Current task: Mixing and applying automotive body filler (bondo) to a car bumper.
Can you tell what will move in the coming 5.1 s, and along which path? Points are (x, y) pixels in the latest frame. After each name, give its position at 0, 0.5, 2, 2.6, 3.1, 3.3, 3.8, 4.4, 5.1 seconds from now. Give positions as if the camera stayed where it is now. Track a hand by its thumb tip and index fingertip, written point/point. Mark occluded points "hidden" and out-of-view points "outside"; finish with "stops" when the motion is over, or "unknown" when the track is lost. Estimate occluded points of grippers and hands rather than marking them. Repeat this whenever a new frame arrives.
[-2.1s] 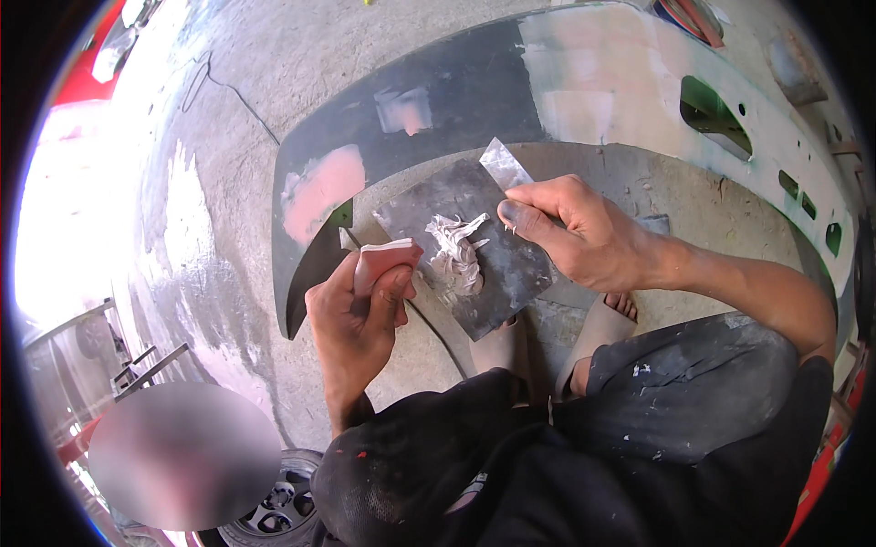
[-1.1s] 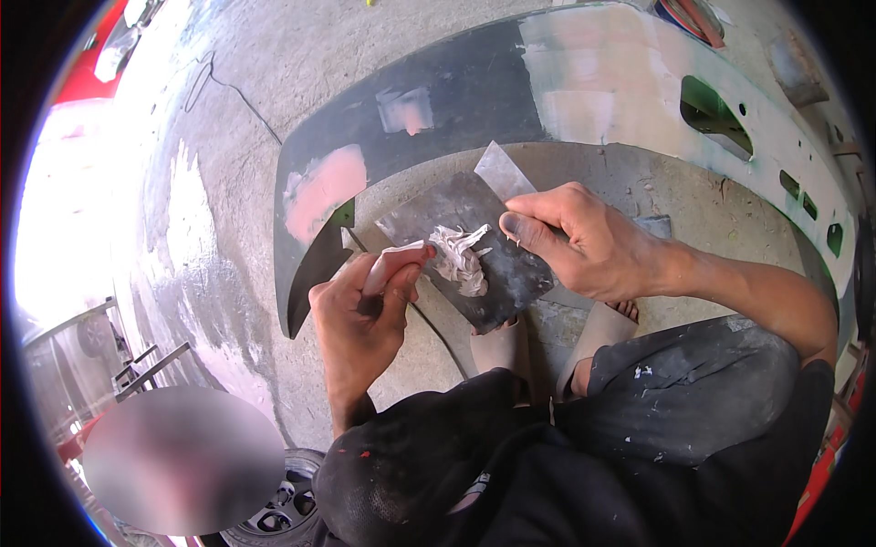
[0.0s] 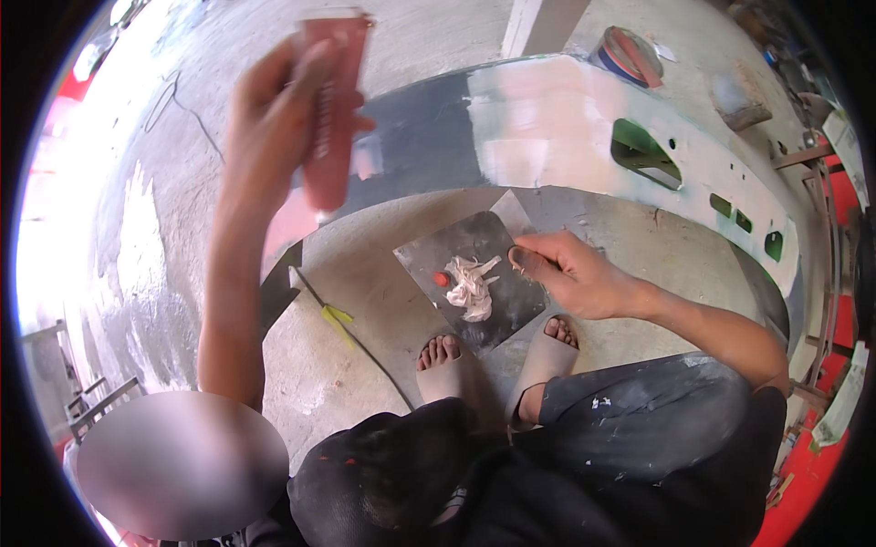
red hardener tube: (333, 112) (474, 105) (529, 75) stops
dark mixing plate with filler: (472, 280) (528, 281) (405, 341) (416, 288) (403, 339) (390, 354) (402, 371) (410, 306) (407, 330)
gray metal spreader: (513, 216) (577, 227) (367, 368) (374, 313) (336, 347) (357, 280) (380, 316) (321, 399) (251, 397)
left hand: (330, 44)/(347, 60) (489, 63)/(475, 56) (239, 377)/(203, 379) (248, 435)/(241, 433) (325, 383)/(327, 349) (316, 357)/(300, 326) (406, 402)/(381, 362) (319, 412)/(310, 391) (245, 403)/(243, 395)
right hand: (514, 257)/(519, 274) (572, 265)/(586, 291) (427, 297)/(437, 319) (476, 272)/(439, 248) (429, 299)/(412, 288) (403, 316)/(399, 313) (406, 340)/(395, 342) (408, 281)/(387, 274) (407, 300)/(391, 301)

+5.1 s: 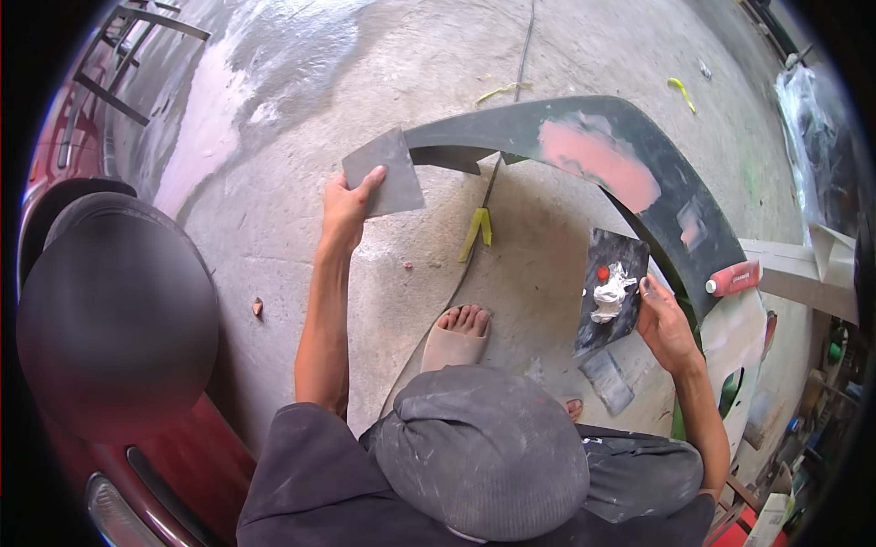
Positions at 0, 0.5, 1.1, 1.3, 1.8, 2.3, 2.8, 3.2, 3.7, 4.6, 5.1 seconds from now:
gray metal spreader: (383, 174) (406, 162) (365, 167) (368, 157) (399, 176) (416, 178) (384, 160) (392, 157) (385, 157) (372, 156) (388, 153)
left hand: (381, 170)/(373, 163) (399, 156)/(386, 140) (359, 161)/(354, 143) (362, 170)/(369, 149) (384, 198)/(399, 159) (394, 204)/(409, 164) (370, 186)/(378, 150) (374, 183)/(389, 144) (367, 185)/(381, 151) (356, 186)/(372, 157) (365, 176)/(385, 147)
right hand: (643, 285)/(622, 273) (652, 285)/(632, 271) (652, 287)/(634, 272) (658, 292)/(641, 277) (652, 286)/(634, 274) (660, 290)/(646, 274) (655, 290)/(640, 272) (658, 290)/(644, 275) (654, 289)/(638, 274) (646, 278)/(623, 267) (646, 282)/(625, 271)

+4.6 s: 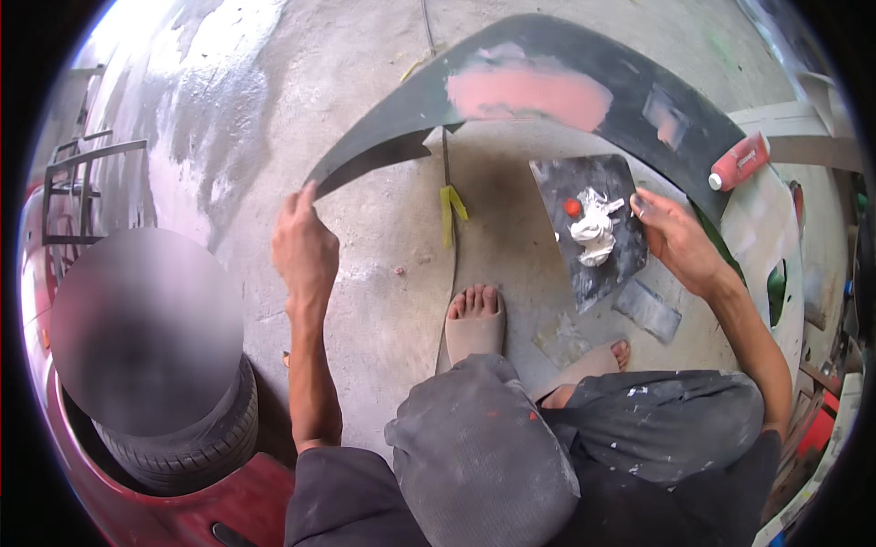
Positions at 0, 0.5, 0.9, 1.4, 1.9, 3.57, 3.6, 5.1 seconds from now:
gray metal spreader: (309, 189) (320, 181) (312, 184) (327, 177) (325, 178) (313, 207) (300, 209) (379, 149)
left hand: (308, 224)/(311, 189) (308, 212)/(315, 176) (307, 218)/(310, 183) (314, 212)/(321, 175) (314, 217)/(320, 179) (301, 193)/(307, 190) (292, 190)/(299, 188) (379, 161)/(403, 129)

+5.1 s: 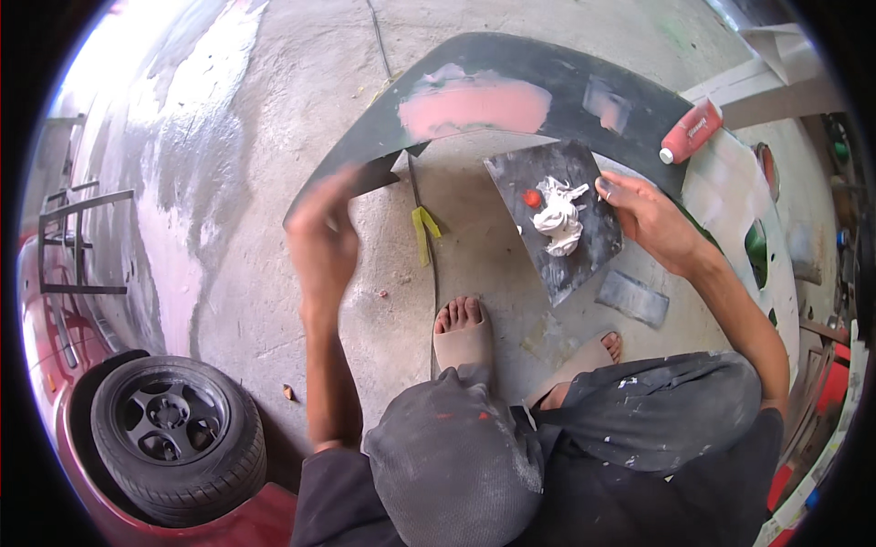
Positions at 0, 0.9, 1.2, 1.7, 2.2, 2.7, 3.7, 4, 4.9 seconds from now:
dark mixing plate with filler: (556, 216) (546, 219) (550, 220) (546, 233) (545, 232) (552, 237) (547, 253) (558, 250) (609, 120)
gray metal spreader: (342, 189) (378, 168) (379, 166) (404, 119) (434, 125) (462, 134) (534, 102) outside (497, 202)
left hand: (344, 199)/(361, 168) (383, 183)/(406, 143) (381, 183)/(402, 143) (396, 142)/(432, 99) (431, 148)/(467, 105) (462, 149)/(503, 117) (547, 109)/(585, 86) (410, 2)/outside (483, 168)/(487, 142)
right hand: (600, 188)/(579, 184) (590, 191)/(570, 191) (594, 194)/(573, 188) (581, 205)/(560, 210) (577, 203)/(553, 210) (587, 205)/(563, 217) (579, 227)/(559, 233) (594, 222)/(570, 234) (637, 130)/(615, 142)

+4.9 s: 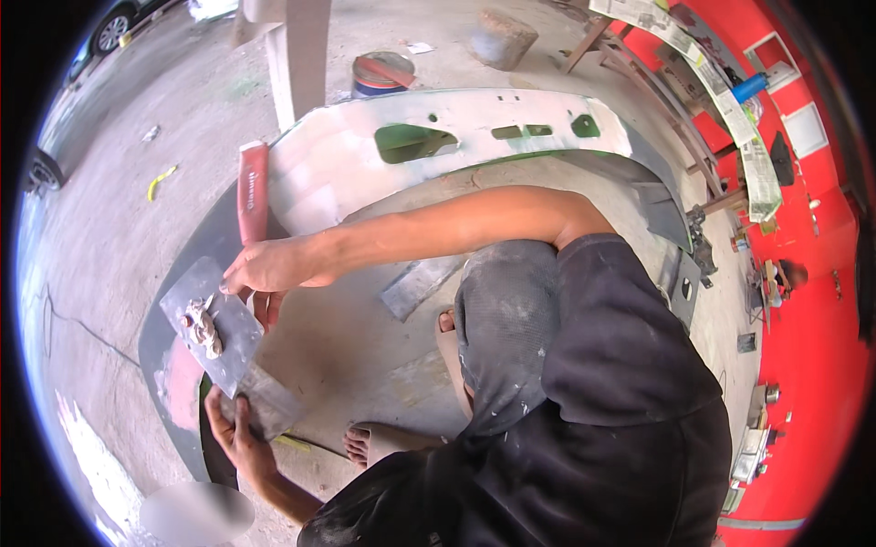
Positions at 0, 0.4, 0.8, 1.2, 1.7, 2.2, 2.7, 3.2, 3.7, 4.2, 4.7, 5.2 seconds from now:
red hardener tube: (253, 196) (253, 196) (253, 196) (253, 196) (253, 196) (253, 196) (253, 196) (248, 181) (367, 99) (554, 102) (567, 115) (567, 115)
dark mixing plate with filler: (212, 323) (214, 346) (223, 327) (247, 314) (290, 316) (315, 311) (320, 320) (252, 350) (267, 340) (288, 315) (297, 306) (249, 328)
gray metal spreader: (267, 402) (284, 418) (296, 406) (312, 394) (339, 424) (356, 432) (357, 436) (327, 433) (325, 426) (333, 405) (352, 388) (335, 414)
left hand: (238, 405)/(221, 386) (229, 408)/(238, 393) (236, 396)/(251, 387) (247, 382)/(262, 365) (277, 390)/(296, 381) (298, 389)/(319, 382) (294, 393)/(316, 385) (256, 415)/(268, 407) (257, 402)/(267, 387) (270, 373)/(286, 371) (298, 369)/(317, 365) (270, 401)/(285, 384)
right hand: (226, 295)/(233, 318) (223, 319)/(233, 339) (240, 244)/(236, 256) (276, 213)/(267, 228) (258, 230)/(238, 223) (278, 241)/(244, 223) (294, 255)/(261, 207) (236, 259)/(235, 227) (366, 156)/(358, 125) (560, 130)/(555, 112) (519, 283)/(476, 268) (300, 240)/(298, 261)

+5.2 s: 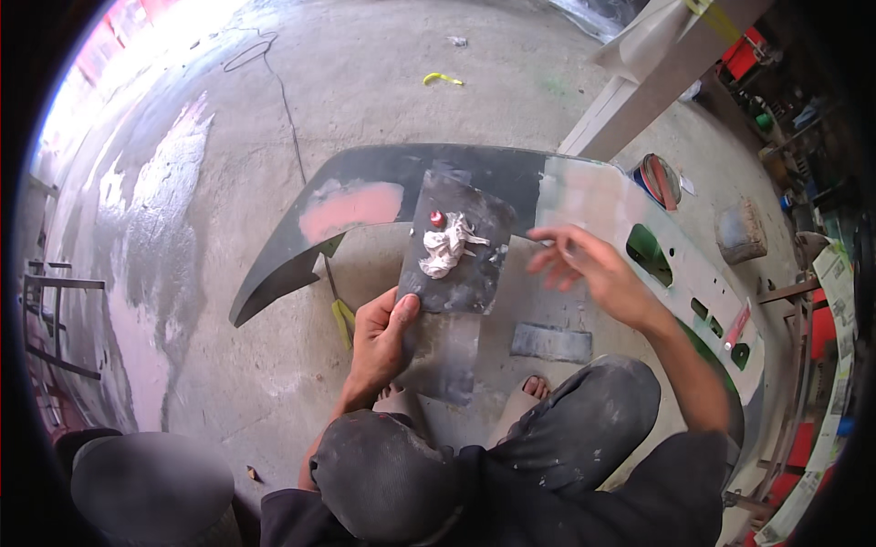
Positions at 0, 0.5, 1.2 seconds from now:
dark mixing plate with filler: (454, 246) (435, 246) (469, 309)
gray metal spreader: (441, 356) (428, 359) (336, 374)
left hand: (413, 300)/(431, 302) (393, 304)/(413, 303) (323, 367)/(329, 354)
right hand: (563, 242)/(538, 249) (466, 187)/(445, 226) (480, 252)/(508, 290)

